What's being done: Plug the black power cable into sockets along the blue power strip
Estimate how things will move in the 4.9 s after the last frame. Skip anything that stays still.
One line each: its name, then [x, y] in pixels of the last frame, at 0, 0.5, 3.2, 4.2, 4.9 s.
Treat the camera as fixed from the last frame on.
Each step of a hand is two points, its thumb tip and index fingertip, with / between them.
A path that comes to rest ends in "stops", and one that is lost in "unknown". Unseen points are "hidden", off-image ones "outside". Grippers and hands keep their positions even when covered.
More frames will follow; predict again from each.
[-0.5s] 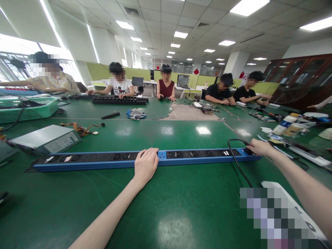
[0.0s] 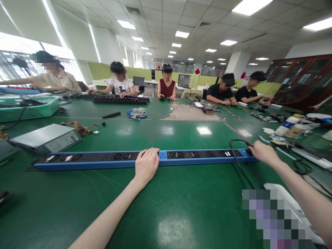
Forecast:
black power cable: [241, 168] hidden [238, 158] [104, 171] [91, 203]
left hand: [157, 156]/[162, 150] [157, 156]/[162, 150] [156, 156]/[160, 150] [99, 149]/[121, 145] [62, 156]/[66, 151]

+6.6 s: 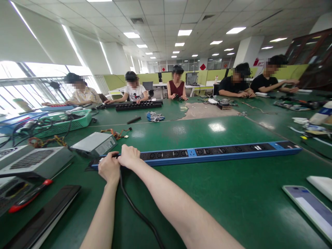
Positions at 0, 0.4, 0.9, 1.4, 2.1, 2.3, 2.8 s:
black power cable: [131, 204] [132, 203] [145, 190] [176, 172] [186, 197] [185, 196] [182, 191]
right hand: [120, 157]/[124, 151] [118, 158]/[123, 152] [128, 141]/[131, 139] [152, 94]/[156, 95] [130, 152]/[132, 154] [131, 153]/[132, 155] [132, 155]/[132, 155]

